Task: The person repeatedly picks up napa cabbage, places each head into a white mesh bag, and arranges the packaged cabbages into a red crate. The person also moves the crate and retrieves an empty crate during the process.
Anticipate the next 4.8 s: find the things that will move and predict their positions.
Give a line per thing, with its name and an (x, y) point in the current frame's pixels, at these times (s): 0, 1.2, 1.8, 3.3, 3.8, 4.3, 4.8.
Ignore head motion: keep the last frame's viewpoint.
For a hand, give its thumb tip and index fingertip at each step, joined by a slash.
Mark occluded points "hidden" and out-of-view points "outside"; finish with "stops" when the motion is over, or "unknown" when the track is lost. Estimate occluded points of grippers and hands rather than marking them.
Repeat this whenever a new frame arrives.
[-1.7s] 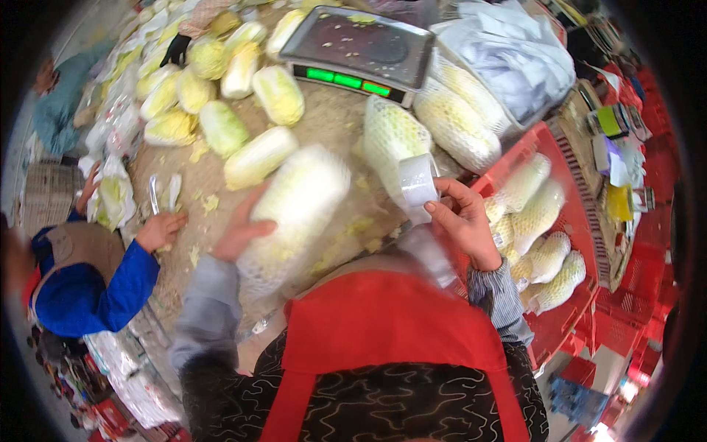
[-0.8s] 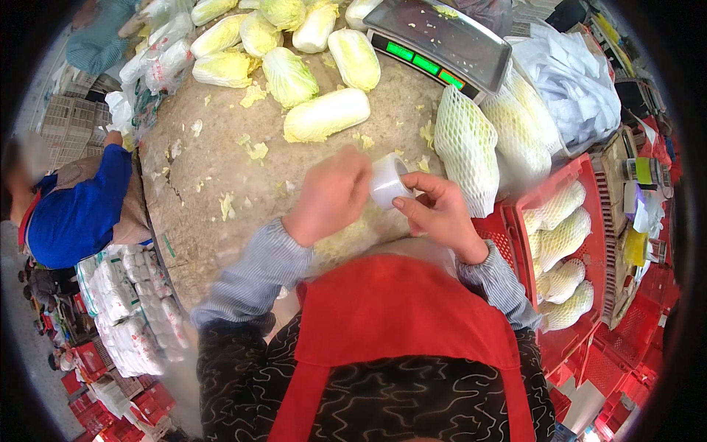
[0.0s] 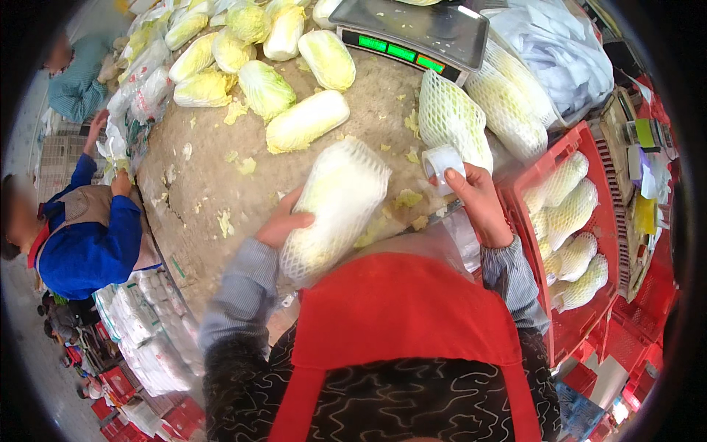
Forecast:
roll of clear tape: (443, 168) (397, 223) (404, 243) (368, 172) stops
napa cabbage in white mesh: (335, 208) (361, 181) (340, 220) (556, 234) (563, 210) (580, 255) (580, 255)
napa cabbage in white mesh: (453, 122) (453, 122) (453, 122) (453, 122) (453, 122) (427, 143) (482, 132)
napa cabbage in white mesh: (506, 113) (506, 113) (506, 113) (506, 113) (506, 113) (476, 113) (540, 127)
left hand: (317, 219)/(325, 184) (340, 206)/(352, 155) (292, 243)/(311, 205) (546, 219)/(545, 201) (446, 123)/(400, 102) (402, 129)/(416, 127) (472, 129)/(472, 111)
right hand: (440, 175)/(432, 169) (407, 231)/(382, 213) (401, 252)/(400, 233) (573, 224)/(588, 227) (583, 205)/(591, 193) (483, 139)/(501, 115) (564, 144)/(542, 131)

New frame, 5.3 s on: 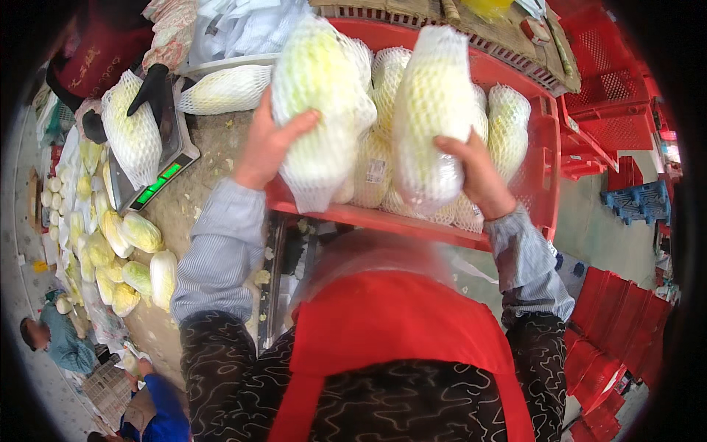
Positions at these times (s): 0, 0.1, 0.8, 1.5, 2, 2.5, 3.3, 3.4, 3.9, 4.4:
napa cabbage in white mesh: (318, 110) (342, 138) (333, 143) (333, 143) (333, 143) (333, 143) (333, 143) (333, 143) (333, 143) hidden
napa cabbage in white mesh: (433, 119) (394, 131) (394, 110) (394, 110) (394, 110) (394, 110) (394, 110) (394, 110) (394, 110) hidden
napa cabbage in white mesh: (226, 90) (226, 90) (226, 90) (219, 110) (281, 106) (480, 177) (485, 187) (480, 186) (480, 186) hidden
napa cabbage: (133, 127) (133, 127) (133, 127) (236, 170) (213, 161) (440, 150) (443, 154) (437, 165) (437, 165) hidden
left hand: (315, 118)/(302, 88) (354, 154)/(319, 112) (220, 164)/(178, 186) (217, 179)/(224, 169) (190, 186)/(204, 158) (445, 190)/(424, 144) (442, 171)/(441, 161) (464, 164)/(467, 155) (382, 158)/(377, 141) (114, 248)/(109, 267)
right hand: (433, 138)/(431, 113) (379, 170)/(396, 133) (313, 109)/(315, 79) (224, 105)/(236, 105) (330, 101)/(297, 76) (470, 208)/(476, 166) (473, 176)/(479, 154) (465, 175)/(459, 152) (482, 123)/(482, 116) (320, 151)/(319, 149)

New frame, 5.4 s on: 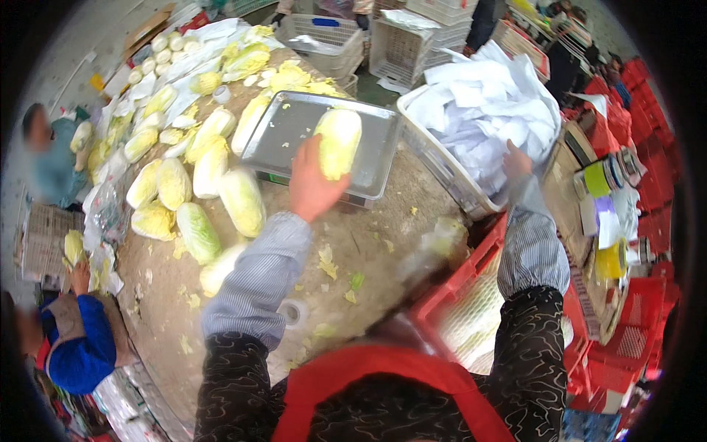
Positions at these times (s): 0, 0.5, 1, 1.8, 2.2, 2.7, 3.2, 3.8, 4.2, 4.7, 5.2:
yellow napa cabbage: (337, 141) (339, 150) (339, 150) (339, 150) (349, 159) (310, 213) (382, 247) (354, 247) (335, 246) stops
white foam mesh sleeve: hidden (431, 204) (501, 273) (426, 220) (354, 120) (323, 188) (396, 217) (368, 231) (352, 238) (331, 245) (331, 245)
pale napa cabbage: (221, 269) (221, 269) (221, 269) (221, 269) (221, 269) (221, 269) (221, 269) (227, 272) (223, 292) (250, 329) (250, 329)
greenish napa cabbage: (199, 232) (199, 232) (199, 232) (199, 232) (199, 232) (199, 232) (199, 232) (199, 232) (199, 232) (199, 228) (205, 247)
left hand: (344, 173)/(315, 133) (443, 256)/(452, 231) (439, 231)/(428, 213) (360, 195)/(365, 198) (323, 133)/(315, 138) (277, 198)/(295, 179) (317, 226)/(344, 213) (262, 264)/(240, 233) (230, 270)/(218, 252) (212, 228)/(182, 228) (177, 260)/(193, 228)
right hand: (508, 142)/(508, 150) (475, 268)/(470, 246) (449, 198)/(432, 202) (469, 185)/(441, 188) (371, 113)/(366, 114) (368, 156)/(343, 163) (421, 262)/(397, 242) (396, 244)/(383, 238) (394, 270)/(406, 253) (272, 298)/(265, 285) (233, 283)/(225, 247)

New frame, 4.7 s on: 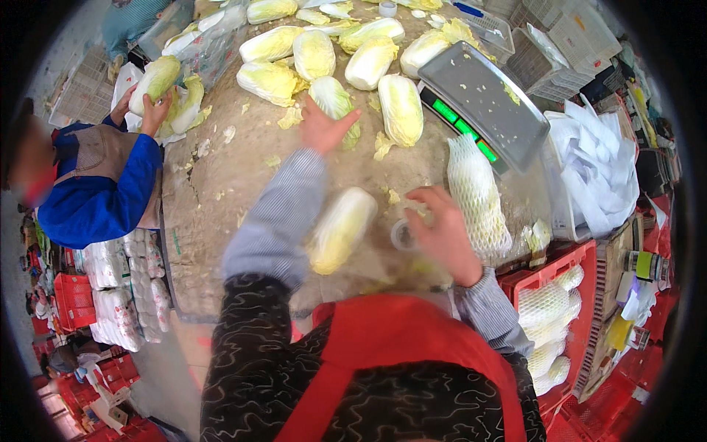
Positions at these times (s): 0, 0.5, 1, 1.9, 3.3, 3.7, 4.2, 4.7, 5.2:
white foam mesh sleeve: (477, 199) (477, 199) (477, 199) (477, 199) (477, 199) (480, 185) (492, 180) (480, 183) (474, 202)
greenish napa cabbage: (334, 108) (398, 123) (398, 153) (425, 153) (375, 162) (375, 162) (375, 162) (375, 162) (367, 159)
pale yellow cabbage leaf: hidden hidden hidden hidden (559, 271) (469, 259) (479, 230) hidden hidden
left hand: (351, 115)/(307, 100) (354, 117)/(367, 100) (378, 137)/(385, 108) (432, 178)/(427, 104) (484, 228)/(480, 215) (486, 179)/(485, 184) (495, 201)/(505, 189) (494, 236)/(499, 211) (365, 162)/(327, 126)
right hand: (417, 211)/(417, 194) (429, 173)/(408, 137) (436, 200)/(435, 184) (443, 193)/(442, 162) (565, 291)/(570, 262) (491, 252)/(466, 218) (491, 202)/(489, 191) (489, 182)/(489, 174) (525, 245)/(524, 237)

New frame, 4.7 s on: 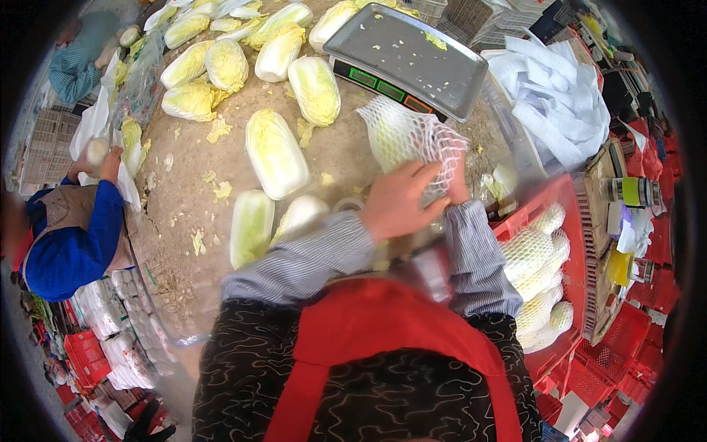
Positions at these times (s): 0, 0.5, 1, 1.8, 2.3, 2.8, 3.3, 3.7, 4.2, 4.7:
roll of clear tape: (349, 208) (349, 208) (349, 208) (349, 208) (349, 208) (349, 208) (336, 248) (371, 226) (501, 191) (504, 189)
yellow napa cabbage: (409, 146) (409, 146) (409, 146) (409, 146) (413, 150) (426, 167) (426, 178) (426, 178) (426, 178) (395, 204)
white foam mesh sleeve: (413, 141) (415, 163) (409, 161) (409, 161) (411, 149) (425, 166) (426, 178) (426, 178) (426, 178) (395, 204)
greenish napa cabbage: (276, 154) (279, 151) (300, 159) stops
left hand: (436, 194)/(435, 167) (290, 153)/(247, 129) (304, 125)/(271, 100) (317, 218)/(312, 187) (398, 190)/(396, 168) (383, 205)/(391, 189) (352, 219)/(354, 190) (362, 229)/(356, 212) (419, 159)/(390, 137) (374, 199)/(397, 179)
right hand: (424, 138)/(424, 130) (481, 195)/(480, 187) (444, 170)/(460, 147) (433, 230)/(452, 169) (424, 146)/(428, 138) (408, 216)/(429, 175) (337, 262)/(336, 237) (357, 248)/(379, 224) (478, 202)/(482, 191) (497, 207)/(494, 185)

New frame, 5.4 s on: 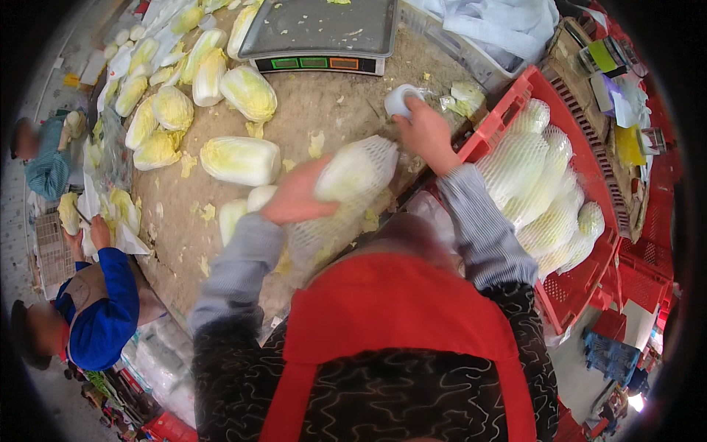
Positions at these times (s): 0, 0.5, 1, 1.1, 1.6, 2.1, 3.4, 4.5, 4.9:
roll of clear tape: (403, 103) (398, 113) (398, 113) (398, 113) (398, 113) (379, 95) (427, 147) (378, 241) hidden
yellow napa cabbage: (340, 201) (339, 197) (338, 198) (338, 198) (346, 189) (336, 192) (399, 242) (338, 184) (342, 204)
white foam mesh sleeve: (340, 201) (342, 193) (341, 193) (341, 194) (346, 189) (336, 192) (399, 242) (338, 184) (342, 204)
left hand: (337, 204)/(339, 156) (337, 205)/(330, 156) (336, 202)/(328, 155) (335, 201)/(327, 155) (336, 201)/(327, 155) (336, 169)/(318, 129) (346, 257)/(378, 181) (296, 191)/(326, 158) (305, 206)/(340, 189)
right hand: (396, 120)/(405, 105) (384, 152)/(384, 151) (365, 205)/(353, 189) (361, 195)/(355, 181) (428, 114)/(431, 103) (383, 120)/(385, 107) (429, 178)/(423, 152) (418, 262)/(389, 253) (429, 134)/(398, 138)

